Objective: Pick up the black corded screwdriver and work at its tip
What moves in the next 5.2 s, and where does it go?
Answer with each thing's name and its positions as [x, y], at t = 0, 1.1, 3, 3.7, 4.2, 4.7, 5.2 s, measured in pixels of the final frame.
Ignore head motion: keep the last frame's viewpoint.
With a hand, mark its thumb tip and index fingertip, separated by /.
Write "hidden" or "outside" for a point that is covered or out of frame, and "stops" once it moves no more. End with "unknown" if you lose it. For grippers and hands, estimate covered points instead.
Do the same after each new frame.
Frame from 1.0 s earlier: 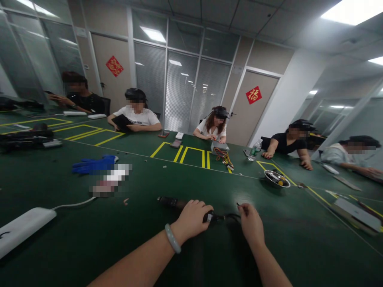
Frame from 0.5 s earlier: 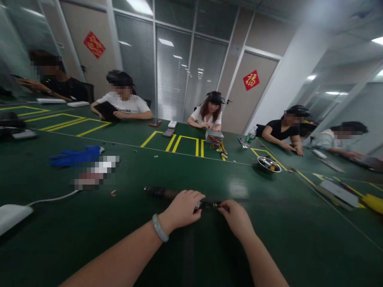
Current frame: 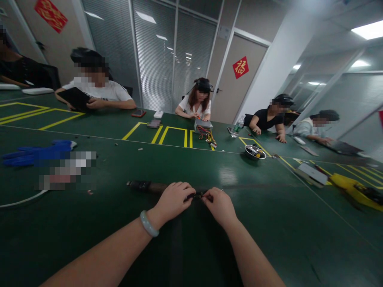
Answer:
black corded electric screwdriver: [162, 189] [159, 190] [273, 208] [273, 208] [247, 199] [226, 192] [164, 191]
left hand: [192, 198]/[195, 194] [192, 200]/[195, 196] [191, 209]/[192, 186] [192, 209]/[193, 186] unknown
right hand: [206, 198]/[205, 199] [198, 198]/[197, 200] [215, 197]/[216, 184] [217, 191]/[219, 179] unknown

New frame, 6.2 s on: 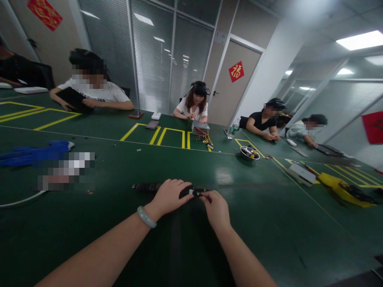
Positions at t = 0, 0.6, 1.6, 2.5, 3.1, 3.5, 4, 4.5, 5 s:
black corded electric screwdriver: [164, 190] [161, 191] [161, 190] [161, 190] [225, 200] [268, 207] [271, 208] stops
left hand: [193, 195]/[192, 185] [189, 198]/[192, 190] [193, 198]/[195, 197] [188, 202]/[202, 184] [189, 203]/[195, 179] [187, 202]/[188, 183] [183, 201]/[189, 185] [180, 200]/[188, 186] [187, 202]/[188, 182]
right hand: [205, 197]/[201, 196] [202, 202]/[200, 202] [200, 199]/[198, 199] [197, 197]/[197, 198] [257, 206]/[257, 208] [304, 229]/[301, 222] [184, 196]/[181, 181] [163, 207]/[162, 190] [285, 205]/[294, 205]

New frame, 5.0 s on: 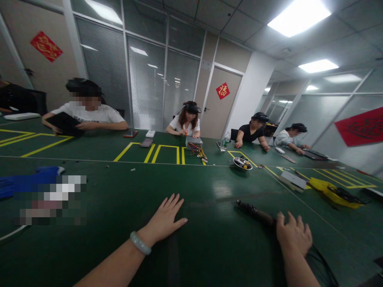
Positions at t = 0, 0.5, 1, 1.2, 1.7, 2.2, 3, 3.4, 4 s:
black corded electric screwdriver: [264, 217] [235, 206] [156, 205] [154, 203] [155, 205] [160, 202] [162, 204] [159, 204] [158, 204]
left hand: [185, 220]/[185, 199] [192, 219]/[190, 193] [177, 211]/[184, 193] [181, 209]/[185, 195] [183, 215]/[185, 202] [186, 212]/[192, 205] [184, 214]/[190, 211] stops
right hand: [281, 214]/[289, 213] [252, 204]/[251, 207] [180, 202]/[178, 197] [198, 217]/[202, 201] [214, 202]/[214, 202] [213, 211]/[214, 215] [198, 219]/[197, 223] [196, 214]/[194, 217] [196, 215]/[192, 215]

